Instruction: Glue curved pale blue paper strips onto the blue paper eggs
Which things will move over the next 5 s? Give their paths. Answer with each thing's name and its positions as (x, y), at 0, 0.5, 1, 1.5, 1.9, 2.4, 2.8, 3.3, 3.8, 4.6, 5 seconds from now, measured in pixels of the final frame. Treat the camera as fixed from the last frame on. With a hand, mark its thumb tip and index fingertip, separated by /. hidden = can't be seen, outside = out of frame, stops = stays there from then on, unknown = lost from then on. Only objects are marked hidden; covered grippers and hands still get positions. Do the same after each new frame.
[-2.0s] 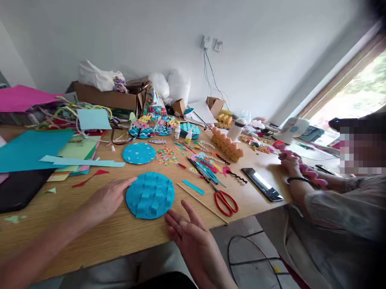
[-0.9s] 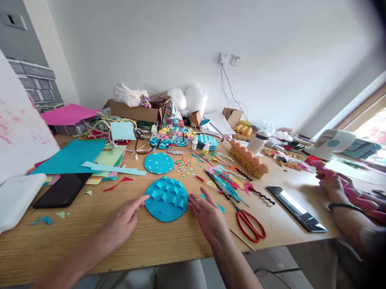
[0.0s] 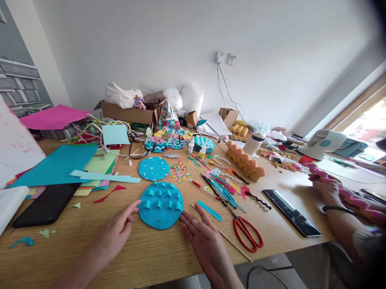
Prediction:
blue paper egg with looped strips: (160, 206) (161, 202) stops
left hand: (127, 221)/(140, 202) (132, 195)/(148, 191) (135, 193)/(150, 189) (136, 191)/(152, 190) (138, 190)/(152, 191) (136, 188)/(149, 188) (138, 190)/(151, 190) (139, 189)/(151, 191) stops
right hand: (195, 217)/(195, 205) (190, 212)/(187, 209) (184, 227)/(175, 223) (165, 228)/(157, 234) (165, 227)/(157, 234) (167, 228)/(159, 230) (164, 232)/(154, 231) (165, 232)/(155, 230) (165, 231)/(155, 230) (170, 219)/(160, 218) (161, 179)/(154, 184)

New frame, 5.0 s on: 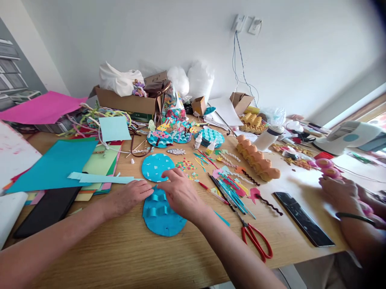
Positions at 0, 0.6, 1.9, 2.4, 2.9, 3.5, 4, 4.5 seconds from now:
right hand: (166, 188)/(159, 193) (155, 188)/(153, 191) (187, 189)/(178, 189) (186, 190)/(177, 188) (183, 184)/(175, 186) (175, 186)/(168, 189) (175, 187)/(169, 190) (173, 184)/(166, 186)

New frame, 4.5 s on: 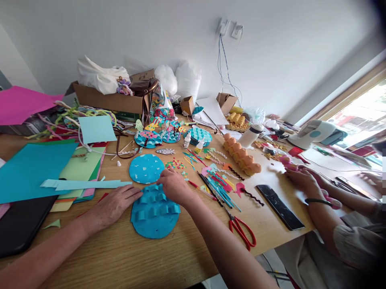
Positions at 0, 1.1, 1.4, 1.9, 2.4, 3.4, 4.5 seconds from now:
left hand: (130, 198)/(144, 195) (135, 198)/(144, 197) (137, 198)/(144, 197) (135, 197)/(145, 196) (133, 197)/(145, 197) (128, 188)/(138, 185) (114, 205)/(125, 200)
right hand: (162, 185)/(155, 187) (178, 187)/(171, 190) (175, 189)/(168, 191) (173, 189)/(169, 193) (175, 191)/(170, 194) (174, 187)/(168, 189) (189, 210)/(179, 212)

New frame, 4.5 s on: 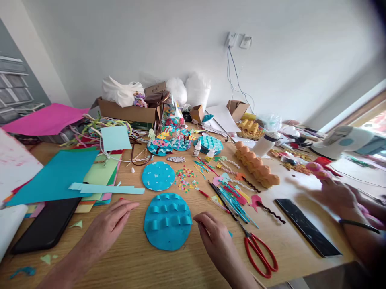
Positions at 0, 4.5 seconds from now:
large blue paper sheet: (57, 175) (63, 215)
right hand: (200, 222)/(190, 223) (126, 199)/(132, 207)

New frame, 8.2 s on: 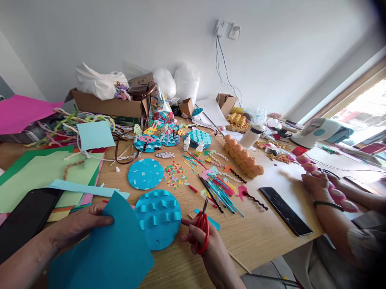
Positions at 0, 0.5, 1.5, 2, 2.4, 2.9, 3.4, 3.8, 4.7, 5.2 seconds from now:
blue paper egg with looped strips: (158, 219) (158, 219) (157, 214) (159, 215) (161, 199) (147, 198) stops
large blue paper sheet: (100, 255) (100, 253) (113, 248) (110, 240) (107, 232) (103, 221) (96, 195) (99, 192) (79, 167) (74, 168)
red-handled scissors: (202, 226) (203, 221) (195, 208) (198, 210) (187, 193) (166, 204) (143, 183) (136, 185) (113, 232) (105, 237)
right hand: (190, 221)/(189, 222) (190, 217)/(192, 218) (184, 208)/(186, 211) (186, 209)/(187, 211) (178, 193)/(180, 194) (152, 213)/(159, 199) (134, 188)/(140, 181) (126, 186)/(135, 179) (122, 213)/(127, 227) (115, 216)/(119, 235)

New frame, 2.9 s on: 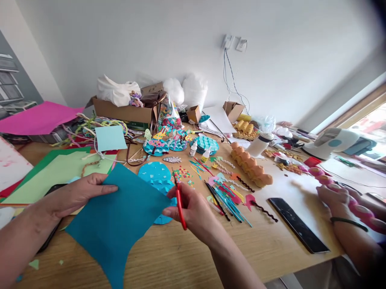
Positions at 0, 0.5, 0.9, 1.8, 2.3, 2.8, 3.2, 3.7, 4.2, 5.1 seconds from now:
large blue paper sheet: (119, 215) (113, 191) (117, 189) (102, 165) (99, 166) (100, 167) (102, 169) (99, 169) (101, 170) (103, 175)
red-handled scissors: (179, 201) (160, 182) (159, 181) (144, 218) (139, 220) stops
right hand: (163, 211)/(169, 200) (146, 187)/(151, 182) (141, 185)/(148, 180) (136, 209)/(140, 222) (131, 211)/(133, 229) (129, 209)/(131, 230) (128, 207)/(131, 228) (126, 207)/(131, 229) (125, 206)/(129, 230) (128, 208)/(129, 231)

